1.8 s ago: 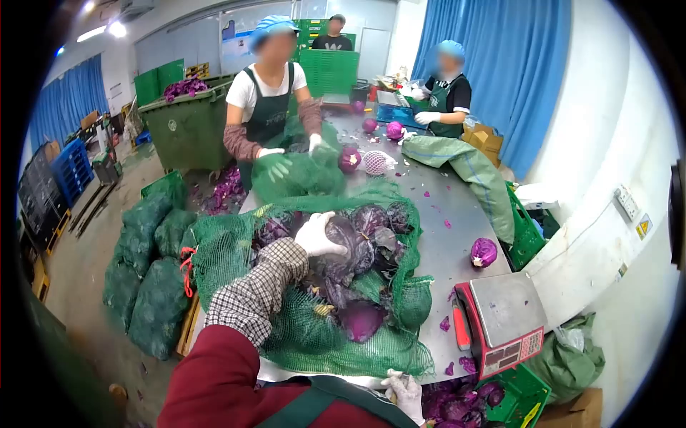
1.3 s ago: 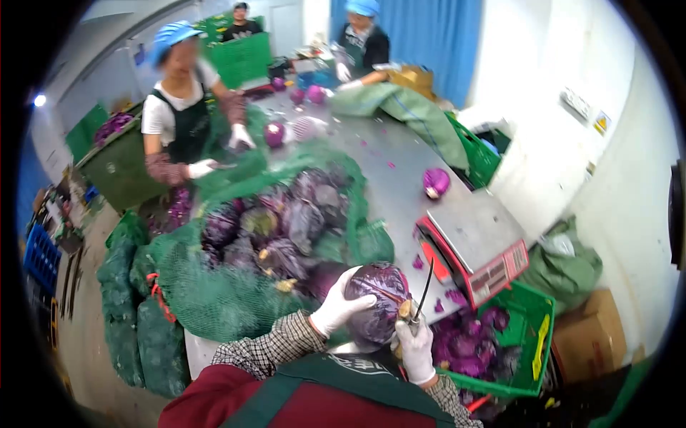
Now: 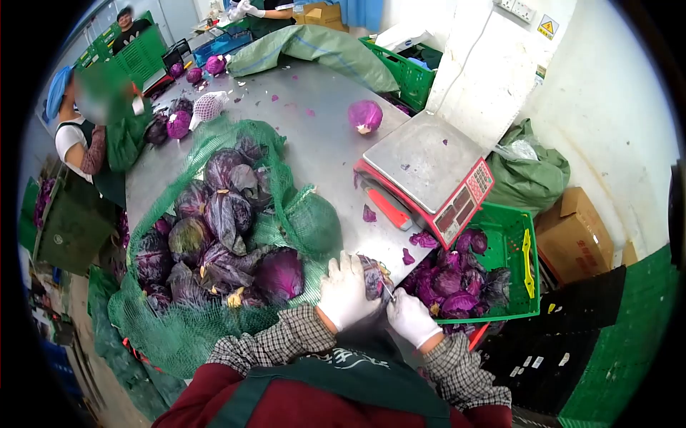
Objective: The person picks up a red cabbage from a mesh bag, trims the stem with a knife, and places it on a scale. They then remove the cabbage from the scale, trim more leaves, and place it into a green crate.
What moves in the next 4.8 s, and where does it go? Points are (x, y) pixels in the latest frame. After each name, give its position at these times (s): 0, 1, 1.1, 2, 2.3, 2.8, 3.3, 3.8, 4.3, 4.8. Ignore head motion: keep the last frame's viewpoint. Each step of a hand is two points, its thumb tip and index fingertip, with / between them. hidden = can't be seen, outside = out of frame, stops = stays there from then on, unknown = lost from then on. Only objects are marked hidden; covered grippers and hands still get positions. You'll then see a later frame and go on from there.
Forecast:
red cabbage: (368, 284) (328, 308) (321, 309) (317, 286) (345, 293) (344, 293) (355, 291) (362, 286) (366, 281) (327, 294)
curved knife: (387, 291) (398, 289) (411, 284) (486, 290) (443, 258) (371, 278) (421, 269) (371, 267) (384, 276) (396, 256)
bunch of outer cabbage leaves with stem: hidden (374, 280) (381, 279) (444, 293) hidden hidden hidden hidden hidden hidden
left hand: (374, 296)/(350, 255) (327, 335)/(318, 284) (315, 336)/(311, 288) (319, 318)/(301, 262) (346, 322)/(347, 277) (343, 318)/(344, 275) (368, 318)/(344, 261) (372, 316)/(350, 253) (383, 304)/(354, 253) (332, 311)/(300, 268)
right hand: (390, 302)/(396, 299) (397, 298)/(397, 290) (407, 298)/(408, 292) (479, 298)/(479, 292) (435, 288)/(438, 271) (377, 300)/(376, 292) (411, 300)/(416, 280) (378, 303)/(386, 274) (382, 295)/(386, 273) (403, 284)/(395, 286)

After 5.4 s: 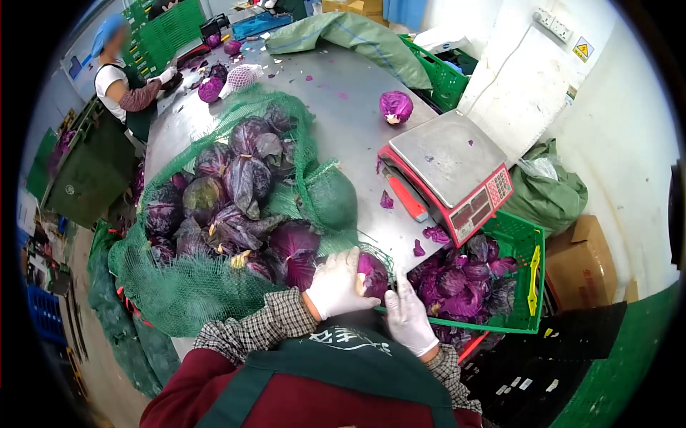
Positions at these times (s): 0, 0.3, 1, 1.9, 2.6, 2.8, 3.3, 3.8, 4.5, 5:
red cabbage: (364, 278) (367, 274) (323, 287) (345, 287) (344, 262) (346, 268) (365, 256) (374, 262) (369, 264) (349, 279)
curved knife: (396, 276) (382, 275) (465, 276) (467, 259) (470, 264) (461, 262) (389, 261) (404, 248) (396, 254) (397, 248)
purple cabbage leaf: hidden hidden hidden (385, 260) (417, 298) hidden hidden hidden hidden hidden
left hand: (375, 302)/(354, 247) (375, 293)/(355, 248) (328, 316)/(319, 250) (338, 322)/(328, 246) (313, 241)/(355, 253) (321, 246)/(351, 262) (371, 288)/(348, 230) (376, 290)/(363, 235) (370, 292)/(360, 237) (346, 310)/(356, 256)
right hand: (391, 294)/(402, 269) (378, 292)/(387, 270) (448, 294)/(459, 285) (452, 281)/(453, 276) (437, 299)/(442, 290) (448, 288)/(457, 270) (379, 273)/(390, 248) (404, 254)/(403, 240) (396, 257)/(399, 255) (446, 260)/(462, 243)

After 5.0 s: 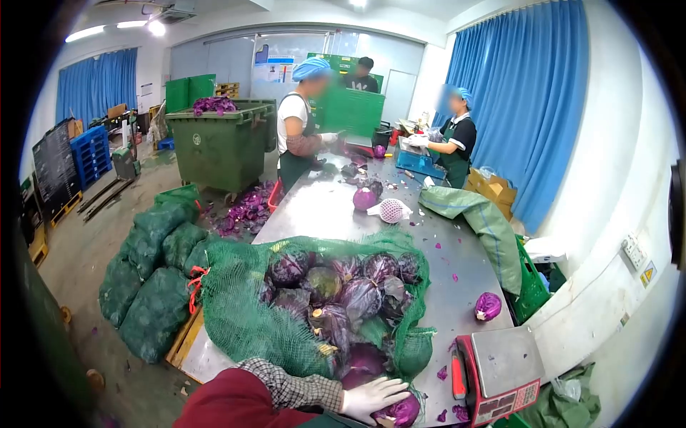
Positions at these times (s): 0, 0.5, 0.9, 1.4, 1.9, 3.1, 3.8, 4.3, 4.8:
red cabbage: (397, 408) (409, 414) (400, 417) (393, 405) (407, 417) (387, 402) (393, 407) (397, 403) (381, 402)
curved knife: (440, 405) (444, 401) (446, 401) (423, 404) (434, 413) outside (405, 385) outside (401, 413)
left hand: (375, 425)/(414, 396) outside/(423, 407) outside/(422, 407) (387, 422)/(404, 384) outside/(414, 394) (367, 417)/(389, 376) (375, 415)/(416, 387) (379, 417)/(410, 382) (376, 421)/(388, 379)
right hand: (463, 427)/(480, 421) (419, 418)/(418, 416) (420, 417)/(423, 412) outside/(401, 418) outside/(424, 426) outside (401, 413)/(411, 404) outside (383, 420)/(402, 406)

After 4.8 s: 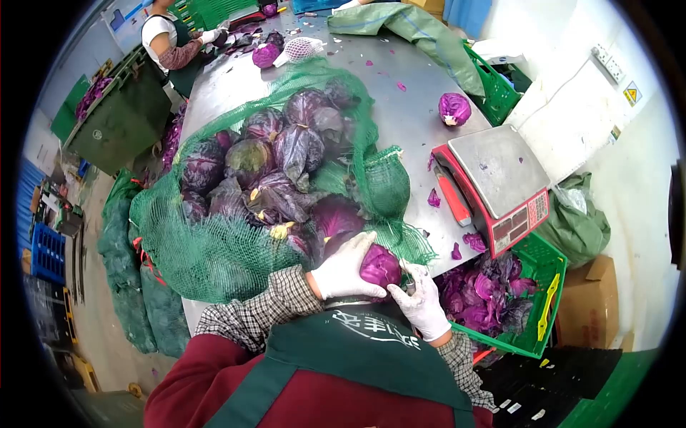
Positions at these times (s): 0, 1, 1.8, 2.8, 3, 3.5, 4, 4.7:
red cabbage: (376, 267) (360, 266) (366, 266) (328, 215) (329, 218) (327, 234) (339, 262) (333, 256)
curved knife: (405, 273) hidden (406, 247) (407, 211) (366, 185) (481, 202) (423, 209) (443, 226)
left hand: (381, 295)/(370, 233) (368, 272)/(356, 234) (373, 275)/(345, 233) (327, 270)/(314, 160) (341, 265)/(322, 171) (316, 286)/(318, 174) (335, 229)/(392, 264) (362, 243)/(390, 269)
right hand: (389, 290)/(402, 263) (443, 277)/(451, 261) (382, 280)/(388, 264) (376, 251)/(383, 219) (360, 244)/(377, 197) (474, 216)/(473, 206) (408, 264)/(403, 226) (413, 283)/(415, 265)

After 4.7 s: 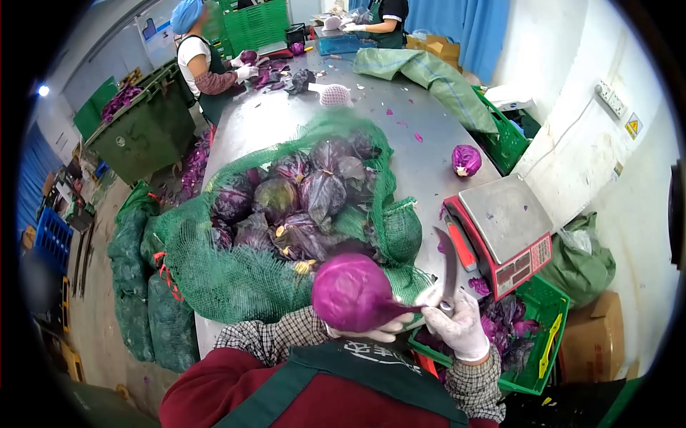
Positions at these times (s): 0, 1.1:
red cabbage: (352, 292) (402, 299)
curved knife: (448, 270) (436, 288)
left hand: (377, 283)/(402, 305) (395, 317)/(380, 283)

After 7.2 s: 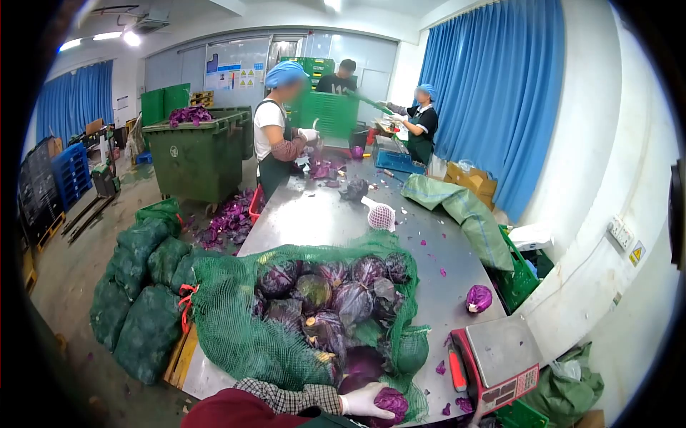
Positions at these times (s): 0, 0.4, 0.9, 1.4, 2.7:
red cabbage: hidden (381, 408) (402, 385) stops
curved knife: hidden (415, 395) (457, 380) (428, 399) (442, 374)

